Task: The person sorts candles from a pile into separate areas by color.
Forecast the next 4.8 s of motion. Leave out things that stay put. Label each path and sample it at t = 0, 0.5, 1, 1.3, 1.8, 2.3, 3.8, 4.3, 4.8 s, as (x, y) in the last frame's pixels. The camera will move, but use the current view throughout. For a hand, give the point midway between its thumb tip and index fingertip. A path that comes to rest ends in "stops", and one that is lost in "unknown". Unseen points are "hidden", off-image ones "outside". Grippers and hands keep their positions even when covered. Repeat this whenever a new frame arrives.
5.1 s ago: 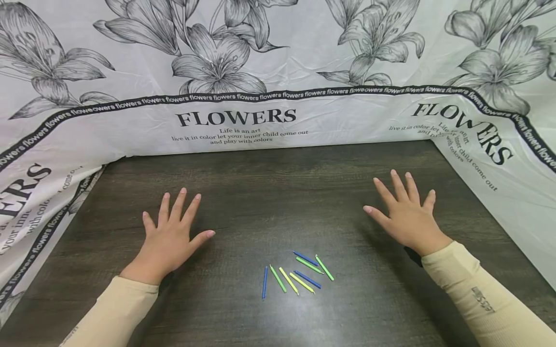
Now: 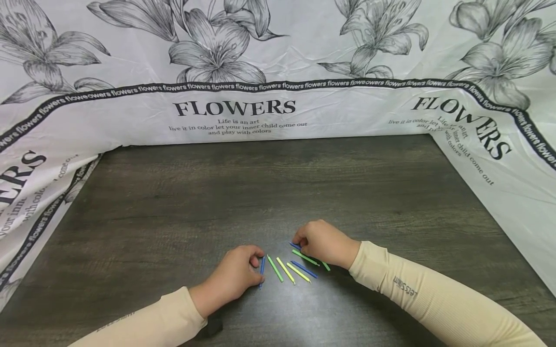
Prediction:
blue candle: (301, 249) (299, 247) (299, 238) (299, 227) (297, 210) (296, 199) (289, 188) stops
right hand: (296, 250) (296, 249) (297, 239) (296, 229) (294, 209) (293, 199) (285, 187) stops

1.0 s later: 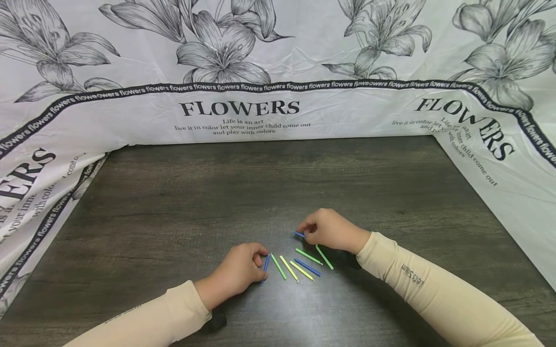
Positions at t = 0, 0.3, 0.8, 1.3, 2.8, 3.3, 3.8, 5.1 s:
blue candle: (303, 236) (303, 225) (301, 208) (300, 198) (293, 187) stops
right hand: (300, 238) (300, 228) (297, 208) (297, 198) (289, 187) stops

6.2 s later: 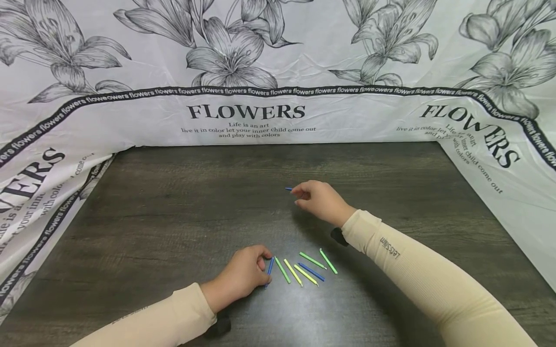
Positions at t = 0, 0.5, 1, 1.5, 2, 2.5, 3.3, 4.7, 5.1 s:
right hand: (291, 199) (293, 212) (301, 227) (309, 246) (315, 265) (317, 273) stops

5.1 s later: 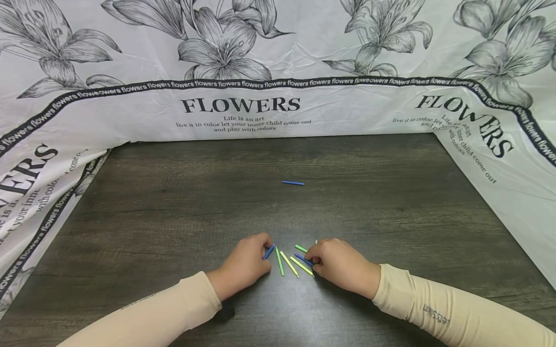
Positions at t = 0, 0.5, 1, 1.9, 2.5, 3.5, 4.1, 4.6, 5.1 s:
blue candle: (268, 254) (265, 236) (264, 219) (275, 196) (278, 185) (292, 177) (294, 182) stops
left hand: (264, 258) (262, 241) (263, 224) (270, 202) (274, 189) (287, 180) stops

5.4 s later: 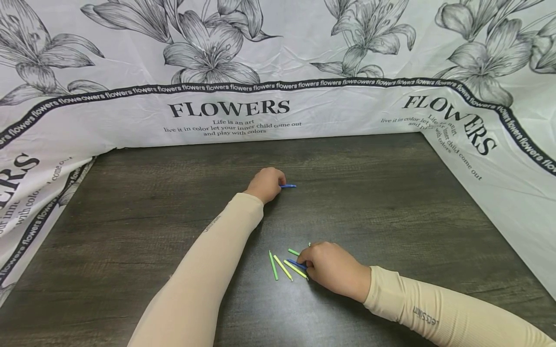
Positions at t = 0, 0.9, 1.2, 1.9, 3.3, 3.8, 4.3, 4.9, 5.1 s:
left hand: (278, 186) (276, 181) (273, 172) (271, 174) (271, 236) (271, 253) (269, 262) stops

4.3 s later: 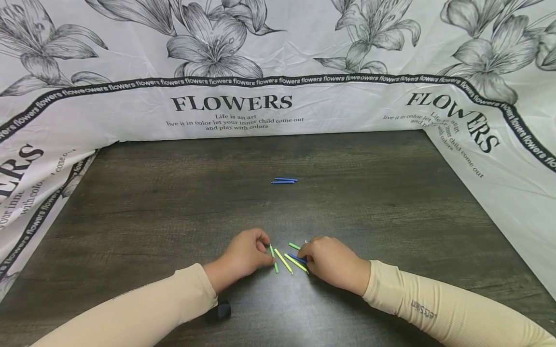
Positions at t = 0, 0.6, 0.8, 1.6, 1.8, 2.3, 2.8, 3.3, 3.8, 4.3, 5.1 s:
blue candle: (300, 260) (300, 260) (300, 260) (300, 261) (299, 261) (299, 257) (296, 226) (291, 206) (286, 191) (283, 184) (283, 185)
right hand: (303, 262) (303, 261) (303, 261) (302, 261) (302, 261) (304, 259) (297, 228) (292, 206) (286, 191) (284, 183) (284, 182)

